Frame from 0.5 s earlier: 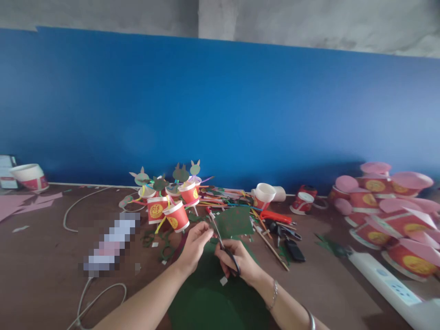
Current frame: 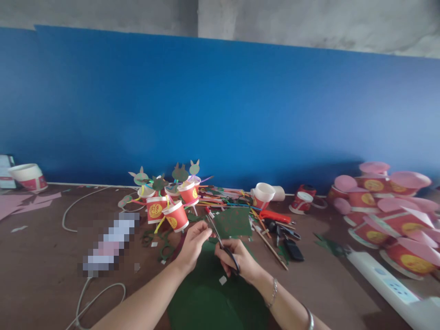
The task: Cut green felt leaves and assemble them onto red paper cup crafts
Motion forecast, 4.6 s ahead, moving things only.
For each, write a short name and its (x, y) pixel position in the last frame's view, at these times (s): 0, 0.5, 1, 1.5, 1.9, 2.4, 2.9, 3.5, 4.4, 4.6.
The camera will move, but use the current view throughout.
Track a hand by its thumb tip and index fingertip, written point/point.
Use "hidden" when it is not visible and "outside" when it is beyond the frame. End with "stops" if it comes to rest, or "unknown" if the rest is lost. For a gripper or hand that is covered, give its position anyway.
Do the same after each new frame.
small green felt piece: (232, 223) (231, 224) (231, 225) (231, 228) (232, 233) stops
right hand: (212, 252)/(220, 259) (213, 251)/(219, 258) (213, 251)/(218, 258) (214, 251)/(217, 257) (215, 253)/(220, 260) (218, 255)/(220, 260) (220, 255)/(221, 260) stops

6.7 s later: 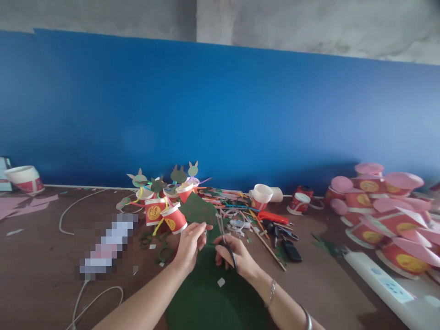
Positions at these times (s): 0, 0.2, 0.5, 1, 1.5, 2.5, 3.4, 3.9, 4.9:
small green felt piece: (198, 211) (201, 213) (202, 220) (202, 220) (201, 221) (201, 220) (201, 220) (200, 218) (199, 215)
left hand: (207, 224)/(205, 234) (211, 227)/(212, 236) (214, 231)/(213, 239) (214, 232)/(213, 240) (214, 232)/(213, 239) (213, 231)/(214, 237) (212, 232)/(212, 238) (211, 231)/(212, 238) (208, 229)/(204, 239)

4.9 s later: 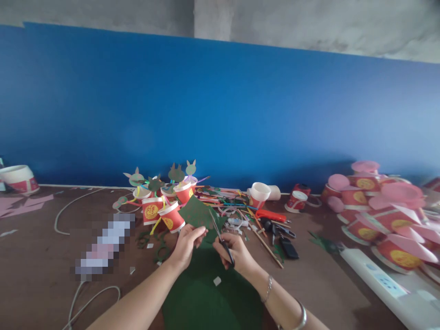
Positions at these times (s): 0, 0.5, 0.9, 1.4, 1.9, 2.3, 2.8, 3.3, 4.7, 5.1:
small green felt piece: (197, 214) (199, 207) (205, 205) (212, 207) (218, 213) (220, 216) (221, 217) (221, 216) (224, 221) (224, 221)
left hand: (205, 227)/(201, 238) (199, 221)/(196, 231) (205, 223)/(203, 233) (203, 221)/(199, 230) (207, 226)/(203, 233) stops

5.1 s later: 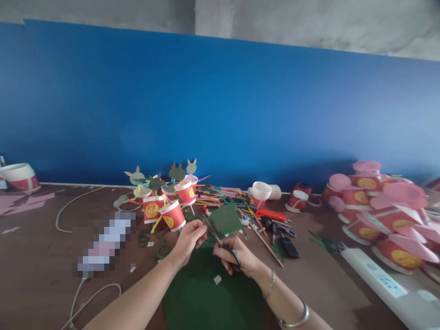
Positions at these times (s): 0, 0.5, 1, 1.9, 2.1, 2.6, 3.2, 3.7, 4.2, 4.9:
small green felt piece: (224, 220) (225, 223) (226, 223) (227, 227) (227, 228) (226, 230) (226, 234) (226, 234) (227, 228) (228, 228)
left hand: (208, 226)/(203, 235) (210, 227)/(204, 236) (211, 228)/(205, 237) (210, 229)/(203, 237) (210, 230)/(202, 237) (208, 231)/(200, 236) (208, 235)/(200, 239) (207, 237)/(199, 239) (208, 242)/(201, 243) (204, 234)/(196, 237)
right hand: (213, 251)/(216, 257) (212, 251)/(215, 258) (211, 251)/(216, 258) (212, 252)/(213, 251) (213, 251)/(212, 251) (213, 253)/(214, 259) (215, 255)/(234, 272) (216, 256)/(233, 270) stops

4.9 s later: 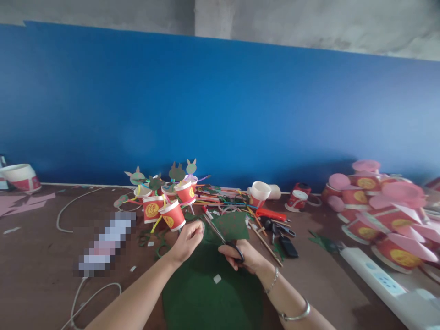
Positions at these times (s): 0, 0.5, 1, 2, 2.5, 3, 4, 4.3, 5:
small green felt piece: (228, 227) (212, 218) (193, 208) (200, 210) (203, 214) (204, 215) (208, 220) (210, 221) (200, 220)
left hand: (204, 233)/(196, 237) (205, 227)/(203, 228) (201, 221)/(199, 225) (204, 220)/(203, 233) (209, 226)/(208, 237) (209, 225)/(208, 236) (216, 231)/(218, 234) (217, 233)/(219, 236) (208, 222)/(215, 226)
right hand: (217, 247)/(233, 267) (214, 259)/(210, 255) (215, 252)/(213, 252) (208, 251)/(209, 253) (208, 250)/(211, 252) (208, 250)/(213, 251) (209, 244)/(216, 248) (211, 243)/(216, 245) (209, 249)/(213, 253)

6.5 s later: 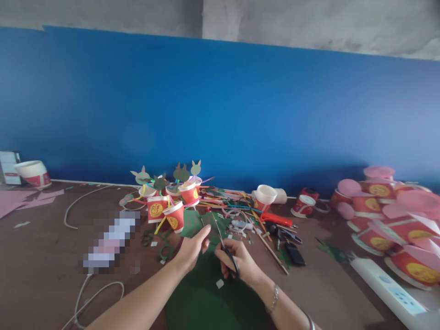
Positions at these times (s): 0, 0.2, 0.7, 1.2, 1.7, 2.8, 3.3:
black-handled scissors: (223, 247) (223, 246) (225, 245) (228, 238) (225, 244) (223, 247) (224, 243)
left hand: (210, 225)/(203, 243) (210, 225)/(204, 242) (215, 230)/(208, 244) (211, 225)/(209, 233) (210, 224)/(207, 239) (212, 226)/(212, 230) (212, 226)/(212, 235)
right hand: (213, 251)/(217, 257) (213, 250)/(217, 255) (213, 248)/(218, 254) (219, 240)/(221, 245) (214, 248)/(218, 252) (213, 251)/(217, 256) (215, 247)/(218, 252)

